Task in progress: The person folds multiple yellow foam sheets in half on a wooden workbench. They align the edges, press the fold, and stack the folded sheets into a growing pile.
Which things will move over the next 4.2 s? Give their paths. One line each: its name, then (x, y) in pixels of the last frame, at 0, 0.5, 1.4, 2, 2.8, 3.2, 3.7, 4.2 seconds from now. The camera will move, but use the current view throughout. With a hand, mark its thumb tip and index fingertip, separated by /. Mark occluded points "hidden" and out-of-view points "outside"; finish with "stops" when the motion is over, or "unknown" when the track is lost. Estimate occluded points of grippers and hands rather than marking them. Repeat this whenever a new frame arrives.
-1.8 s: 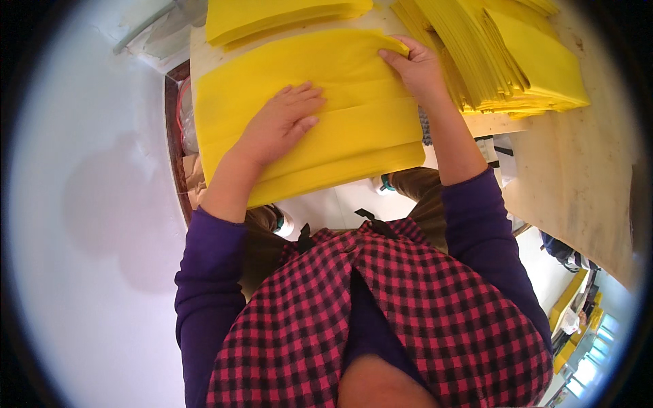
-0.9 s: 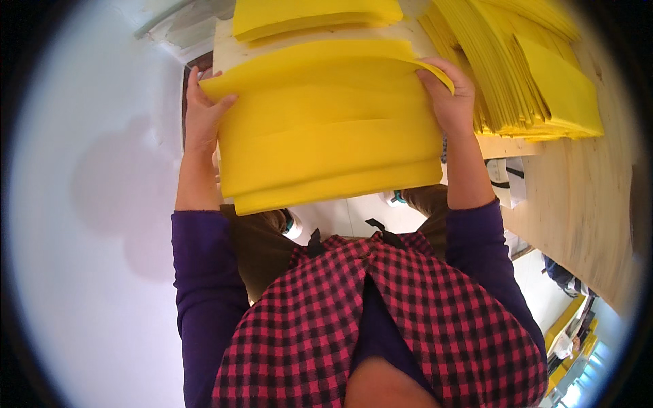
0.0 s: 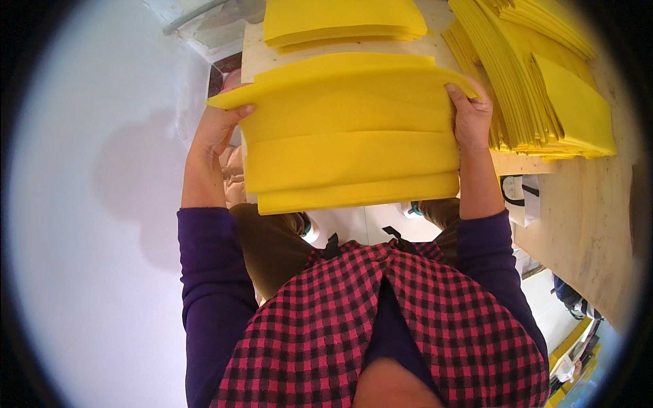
yellow foam sheet: (349, 130) (350, 120) (351, 142) (360, 138) (362, 134) (347, 139) stops
left hand: (254, 107)/(251, 83) (256, 110)/(252, 92) (251, 145)/(259, 137) (286, 126)/(292, 101) (278, 128)/(275, 103) (204, 141)/(224, 119) (213, 143)/(239, 118) (234, 139)/(239, 120)
right hand: (447, 84)/(450, 73) (437, 87)/(439, 67) (432, 122)/(431, 112) (434, 113)/(432, 97) (470, 102)/(456, 85) (466, 107)/(455, 90) (460, 111)/(450, 96) (462, 115)/(454, 103)

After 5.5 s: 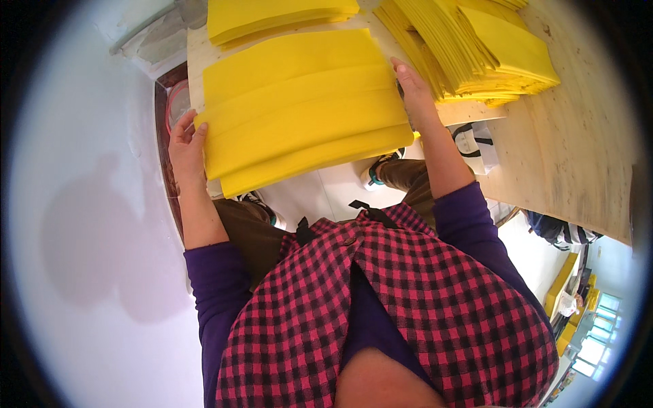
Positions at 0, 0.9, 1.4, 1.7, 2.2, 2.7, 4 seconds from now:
left hand: (204, 124)/(196, 111) (195, 117)/(196, 105) (181, 116)/(190, 101) (184, 108)/(203, 94) (206, 114)/(197, 99) (184, 117)/(201, 98) (279, 114)/(271, 91)
right hand: (401, 66)/(392, 61) (403, 80)/(398, 70) (409, 83)/(400, 74) (414, 84)/(400, 76) (418, 83)/(402, 74) (416, 84)/(400, 75) (318, 98)/(327, 66)

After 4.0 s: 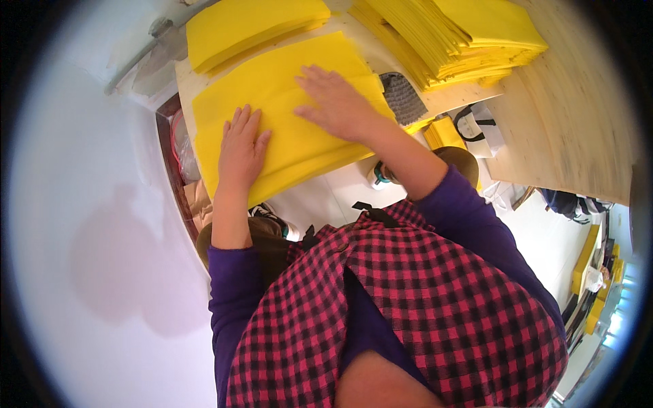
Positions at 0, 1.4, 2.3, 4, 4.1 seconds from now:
right hand: (298, 111)/(303, 77) (313, 123)/(328, 88) (308, 141)/(316, 103) (296, 102)/(293, 92) (297, 101)/(292, 90)

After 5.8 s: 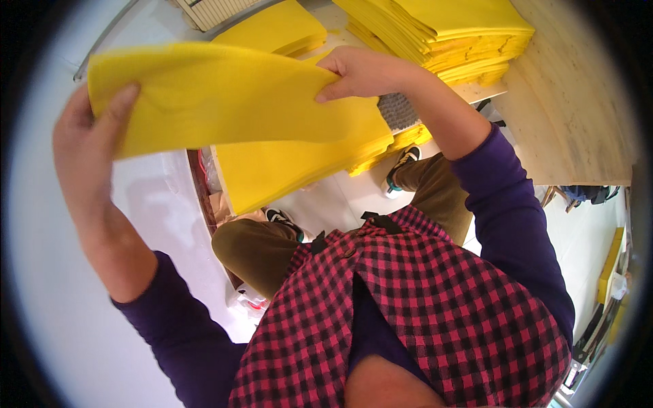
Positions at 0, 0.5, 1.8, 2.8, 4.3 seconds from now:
yellow foam sheet: (245, 97) (269, 33) (265, 32) outside (454, 13)
left hand: (132, 89)/(125, 78) outside outside unknown
right hand: (320, 100)/(311, 91) (309, 84)/(302, 75) (361, 73)/(354, 69) outside (515, 25)/(508, 16)

